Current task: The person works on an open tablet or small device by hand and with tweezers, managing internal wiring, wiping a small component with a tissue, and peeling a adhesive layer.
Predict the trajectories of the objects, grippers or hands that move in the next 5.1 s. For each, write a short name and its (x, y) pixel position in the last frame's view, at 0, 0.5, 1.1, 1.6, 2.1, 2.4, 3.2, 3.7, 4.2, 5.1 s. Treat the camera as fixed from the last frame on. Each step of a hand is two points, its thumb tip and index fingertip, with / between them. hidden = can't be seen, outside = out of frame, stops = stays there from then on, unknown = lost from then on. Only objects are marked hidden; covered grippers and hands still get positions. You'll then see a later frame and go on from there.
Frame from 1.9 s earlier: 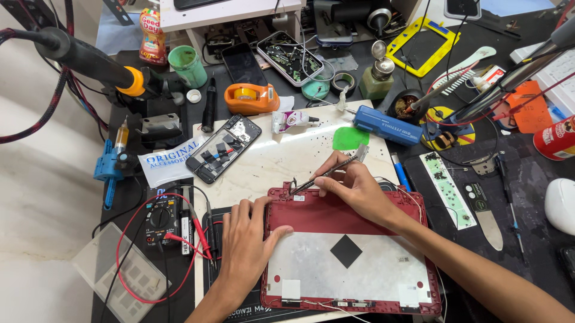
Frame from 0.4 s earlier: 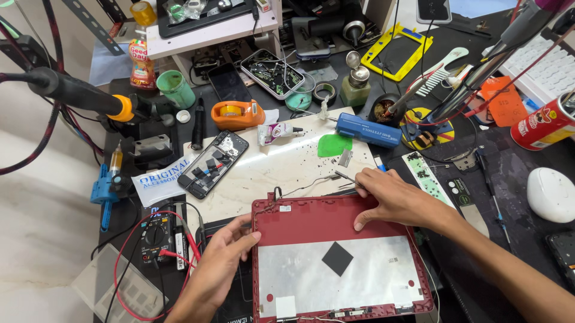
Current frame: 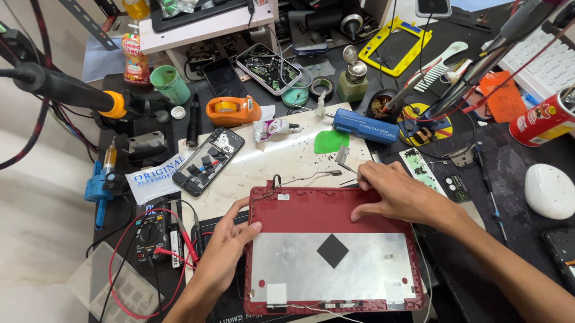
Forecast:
red device back cover with silver lining and wiring: (332, 249) (308, 251) (309, 268) (301, 257) (310, 266) stops
dark metal tweezers: (354, 173) (397, 159) (391, 189) (380, 195) (414, 187) (412, 184) (385, 172) (365, 163) (368, 165) (356, 181)
left hand: (260, 224)/(260, 200) (263, 186)/(274, 167) (313, 197)/(332, 186) (299, 189)/(319, 175) (316, 198)/(327, 193) (318, 196)/(322, 188) (301, 200)/(308, 193) (309, 200)/(314, 188) (305, 205)/(312, 193) (308, 209)/(315, 194)
right hand: (352, 221)/(368, 189) (379, 183)/(396, 179) (373, 210)/(365, 185) (373, 207)/(368, 203) (400, 200)/(392, 197) (404, 198)/(396, 198) (388, 182)/(375, 171) (358, 174)/(361, 160) (358, 178)/(362, 165) (348, 189)/(355, 177)

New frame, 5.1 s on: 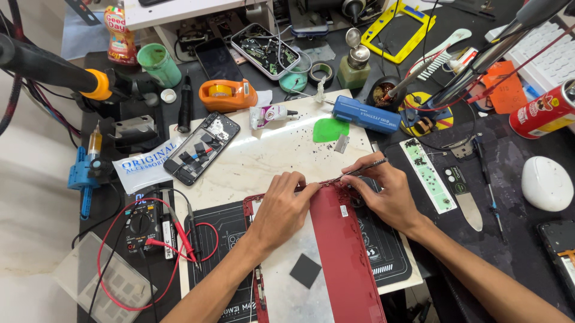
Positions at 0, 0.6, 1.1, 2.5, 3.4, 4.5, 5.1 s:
dark metal tweezers: (357, 171) (359, 171) (358, 168) (361, 168) (334, 180) stops
left hand: (306, 200)/(314, 185) (308, 199)/(315, 186) (308, 200)/(315, 186) (308, 196)/(312, 185) (289, 183)/(298, 174) (307, 192)/(309, 187) (308, 194)/(307, 188)
right hand: (348, 180)/(356, 168) (350, 180)/(355, 170) (348, 175)/(353, 166) (349, 179)/(356, 169) (327, 186)/(333, 174) stops

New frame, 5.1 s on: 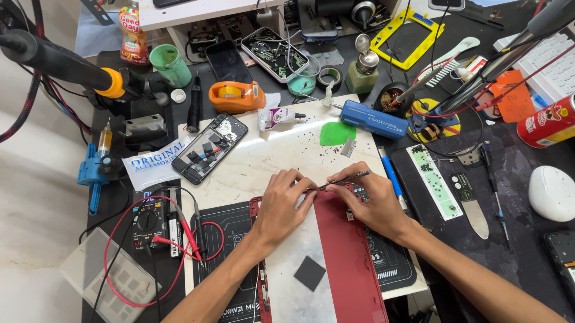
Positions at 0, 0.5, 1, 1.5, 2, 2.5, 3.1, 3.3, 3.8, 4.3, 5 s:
dark metal tweezers: (344, 180) (344, 181) (343, 181) (344, 182) (346, 183) (346, 181) (355, 168) (345, 172) (313, 171) (314, 174) (311, 182)
left hand: (314, 195)/(314, 189) (313, 194)/(313, 188) (306, 196)/(305, 189) (295, 203)/(298, 190) (292, 205)/(298, 190) (293, 205)/(298, 192) (293, 208)/(295, 193) (295, 217)/(296, 193) (281, 217)/(284, 198) (275, 218)/(282, 198) (275, 216)/(281, 199)
right hand: (333, 190)/(340, 177) (332, 190)/(341, 179) (333, 189)/(342, 177) (332, 189)/(341, 179) (332, 191)/(341, 181) (334, 190)/(341, 179) (342, 180)/(350, 166) (335, 183)/(338, 169) (302, 184)/(305, 169) (305, 188)/(307, 174) (302, 194)/(304, 183)

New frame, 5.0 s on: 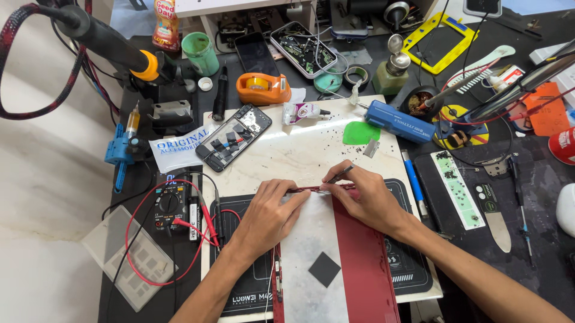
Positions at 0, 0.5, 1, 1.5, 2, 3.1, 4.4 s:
left hand: (297, 208)/(305, 192) (299, 208)/(306, 192) (297, 207)/(303, 193) (297, 201)/(297, 190) (293, 200)/(294, 188) (296, 199)/(296, 189) (288, 197)/(288, 189)

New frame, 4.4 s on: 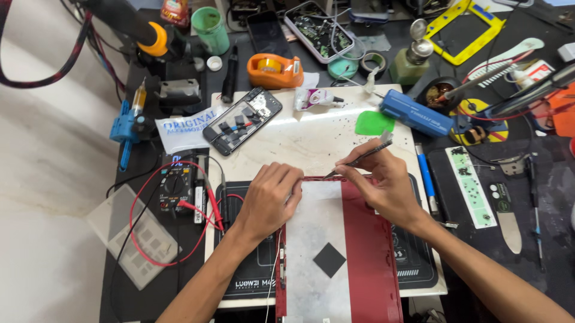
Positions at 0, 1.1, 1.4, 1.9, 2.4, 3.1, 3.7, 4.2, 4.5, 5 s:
dark metal tweezers: (357, 160) (359, 160) (360, 160) (364, 158) (366, 156) (370, 153) stops
left hand: (297, 185)/(298, 177) (292, 183)/(291, 180) (293, 188)/(291, 182) (287, 188)/(283, 182) (286, 187)/(275, 183) (286, 185)/(282, 181) (286, 184)/(285, 179) (290, 184)/(276, 182) (286, 184)/(284, 180) (281, 176)/(273, 177)
right hand: (344, 172)/(349, 161) (345, 172)/(349, 161) (346, 174)/(351, 162) (349, 170)/(356, 158) (351, 167)/(358, 156) (355, 165)/(362, 153) (354, 164)/(361, 153) (354, 164)/(361, 151) stops

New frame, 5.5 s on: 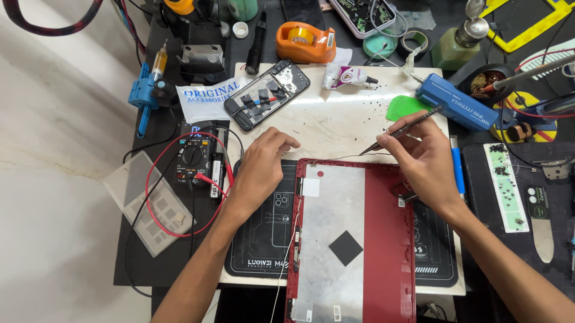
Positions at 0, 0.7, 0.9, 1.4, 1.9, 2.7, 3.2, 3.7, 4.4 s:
red device back cover with silver lining and wiring: (353, 245) (354, 246) (355, 247) (354, 245) (358, 240) (352, 220) stops
dark metal tweezers: (401, 131) (408, 129) (420, 129) (414, 134) (457, 123) (519, 157) (471, 144) (486, 152) (486, 152)
small crumpled white tissue: (410, 63) (410, 63) (410, 63) (410, 63) (410, 63) (410, 63) (410, 63) (410, 63) (418, 157)
left hand: (285, 148)/(293, 145) (309, 166)/(307, 160) (307, 175)/(303, 167) (304, 173)/(299, 169) (312, 168)/(310, 166) (333, 145)/(333, 134) (335, 150)/(332, 147) (330, 147)/(336, 137) (331, 148)/(337, 132)
right hand: (381, 142)/(391, 131) (386, 138)/(397, 126) (396, 137)/(407, 123) (394, 141)/(404, 127) (399, 133)/(408, 122) (457, 157)/(456, 137) (428, 153)/(430, 140) (400, 72)/(407, 63) (434, 158)/(431, 148)

